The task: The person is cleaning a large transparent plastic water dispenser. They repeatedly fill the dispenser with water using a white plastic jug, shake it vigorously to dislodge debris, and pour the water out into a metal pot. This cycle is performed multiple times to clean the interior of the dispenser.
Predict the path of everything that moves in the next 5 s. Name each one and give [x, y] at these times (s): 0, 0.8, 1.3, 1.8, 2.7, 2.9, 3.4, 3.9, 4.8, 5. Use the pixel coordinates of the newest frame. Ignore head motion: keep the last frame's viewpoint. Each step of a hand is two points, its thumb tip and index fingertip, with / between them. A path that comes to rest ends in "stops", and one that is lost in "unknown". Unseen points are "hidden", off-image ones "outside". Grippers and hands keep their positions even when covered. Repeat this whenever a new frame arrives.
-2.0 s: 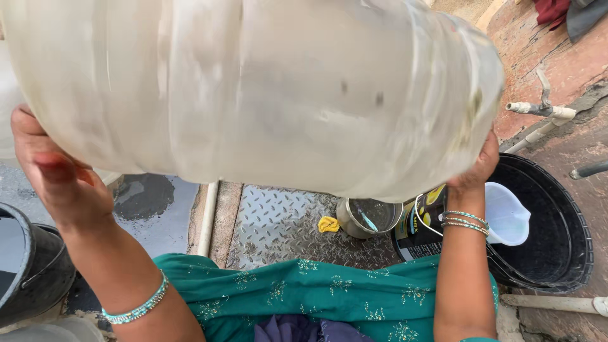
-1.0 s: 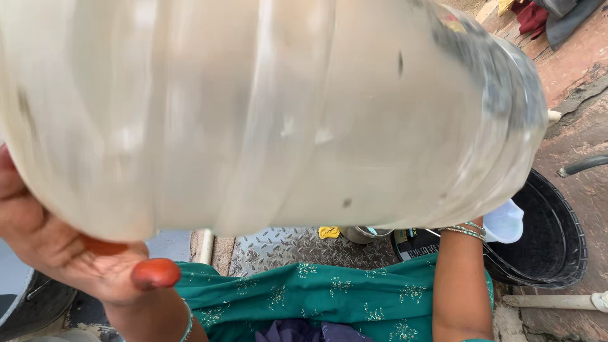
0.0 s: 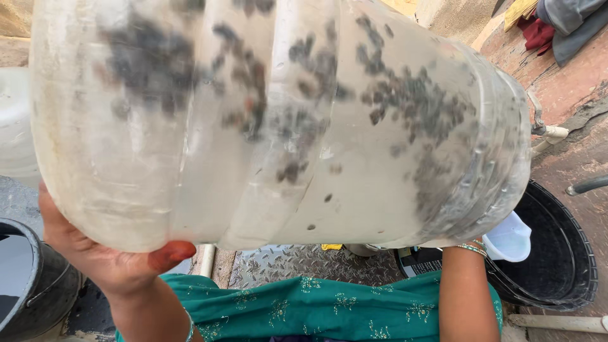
large transparent plastic water bottle: [275, 123] [281, 120] [283, 187] [419, 95] [397, 96] [396, 104] [413, 123] [414, 95] [402, 116] [397, 123]
left hand: [184, 245]/[92, 157] [102, 250]/[97, 153] [214, 145]/[184, 156] [431, 194]/[419, 18] [374, 170]/[369, 156] [382, 165]/[378, 152] [383, 170]/[380, 157] [385, 160]/[382, 147] [398, 183]/[394, 166] [397, 182]/[395, 163]
right hand: [485, 158]/[451, 151] [502, 144]/[478, 128] [399, 162]/[385, 176] [383, 159]/[369, 148] [379, 164]/[371, 155] [386, 165]/[377, 157] [387, 175]/[379, 169] [401, 154]/[389, 146] [388, 182]/[380, 175] [391, 185]/[381, 177]

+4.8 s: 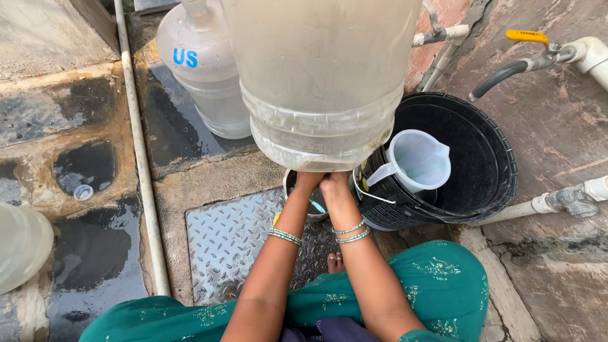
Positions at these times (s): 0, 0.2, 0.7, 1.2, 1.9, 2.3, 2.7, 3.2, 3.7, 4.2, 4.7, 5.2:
large transparent plastic water bottle: [321, 76] [319, 86] [320, 88] [331, 56] [314, 76] [295, 79] [297, 39] [306, 56] [310, 75] [188, 103] [163, 176] [211, 180]
white plastic jug: [418, 161] [418, 161] [418, 161] [418, 161] [418, 161] [418, 161] [418, 161] [418, 161] [418, 161] [418, 161] [417, 155] [449, 122]
left hand: [337, 151]/[328, 133] [335, 150]/[329, 130] [325, 150]/[316, 136] [329, 142]/[319, 128] [319, 166]/[311, 153] [316, 153]/[310, 140] [319, 140]/[313, 126] [319, 153]/[309, 142] [316, 150]/[304, 141] [315, 135]/[302, 127] [92, 154]/[113, 117] [116, 162]/[157, 180]
right hand: [333, 149]/[324, 143] [337, 151]/[325, 146] [338, 147]/[325, 138] [327, 130]/[320, 123] [332, 150]/[321, 142] [331, 151]/[318, 146] [312, 146]/[305, 130] [311, 141]/[302, 131] [314, 138]/[303, 135] [309, 160]/[309, 161] [358, 145]/[381, 121] [444, 147]/[446, 142]

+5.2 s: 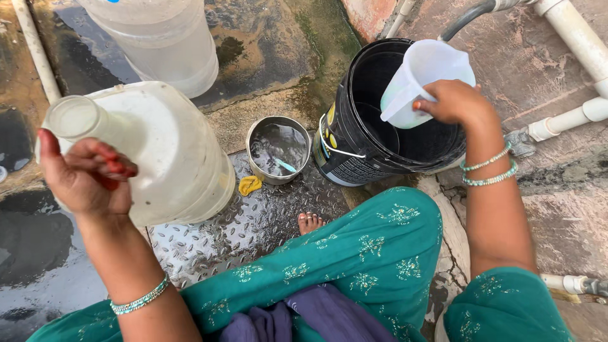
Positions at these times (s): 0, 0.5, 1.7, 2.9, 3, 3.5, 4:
white plastic jug: [426, 84] hidden [412, 61] [41, 131] [49, 124] [52, 120] [32, 110]
left hand: [40, 149]/[100, 166] [167, 129]/[103, 115] [174, 121]/[128, 109] [193, 132]/[127, 115] [193, 135]/[128, 119] [136, 165]/[103, 159] [139, 154]/[107, 149]
right hand: [417, 109]/[419, 103] [373, 155]/[375, 150] [440, 64]/[452, 55] [209, 82]/[216, 65] [213, 80]/[216, 64] [205, 72]/[218, 69] [186, 60]/[202, 53]

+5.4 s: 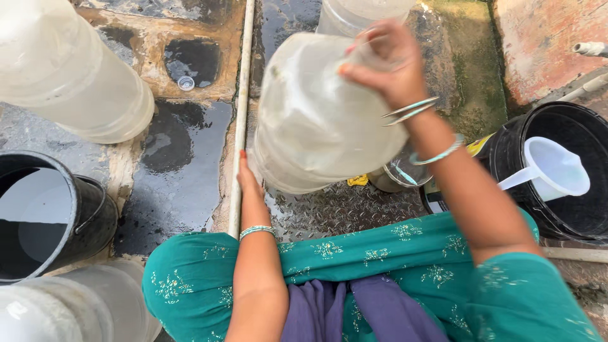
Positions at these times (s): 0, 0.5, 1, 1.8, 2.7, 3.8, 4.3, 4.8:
large transparent plastic water bottle: [323, 114] [320, 58] [392, 31] [347, 39] [336, 14] [339, 41] [330, 40] [327, 80]
left hand: [241, 146]/[248, 151] [197, 154]/[208, 121] [195, 113]/[191, 63] [166, 30]/[175, 9] [106, 17]/[142, 33] [262, 60]/[195, 7] [173, 36]/[178, 26] [242, 66]/[216, 67]

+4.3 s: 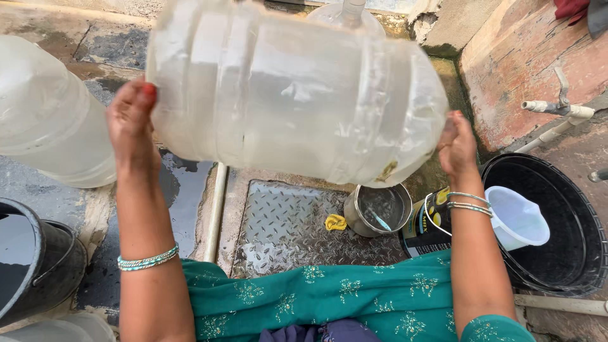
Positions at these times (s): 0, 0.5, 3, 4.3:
large transparent plastic water bottle: [296, 93] [301, 126] [390, 88] [400, 108]
left hand: [147, 93]/[157, 82] [216, 116]/[196, 115] unknown
right hand: [455, 118]/[441, 117] [441, 130]/[426, 134] [359, 134]/[347, 123] [408, 157]/[397, 149]

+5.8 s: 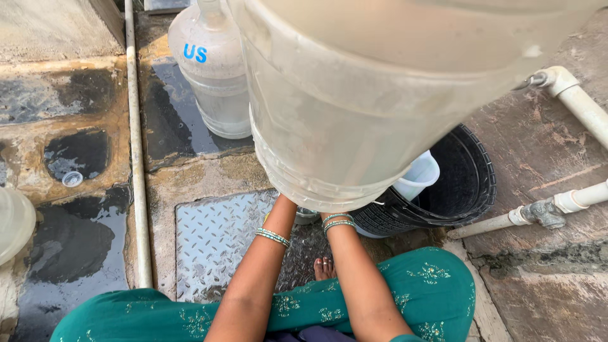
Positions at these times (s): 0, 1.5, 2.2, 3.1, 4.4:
large transparent plastic water bottle: [366, 90] [360, 73] [339, 76] [141, 132] [226, 144]
white plastic jug: [418, 175] [418, 175] [418, 175] [392, 179] [402, 168]
left hand: [325, 164]/[312, 149] [322, 148]/[312, 137] [328, 142]/[314, 128] [255, 104]/[253, 92] [200, 123]/[257, 129]
right hand: [331, 153]/[321, 146] [316, 138]/[310, 134] [321, 140]/[321, 134] [373, 198]/[384, 170] [409, 186]/[417, 185]

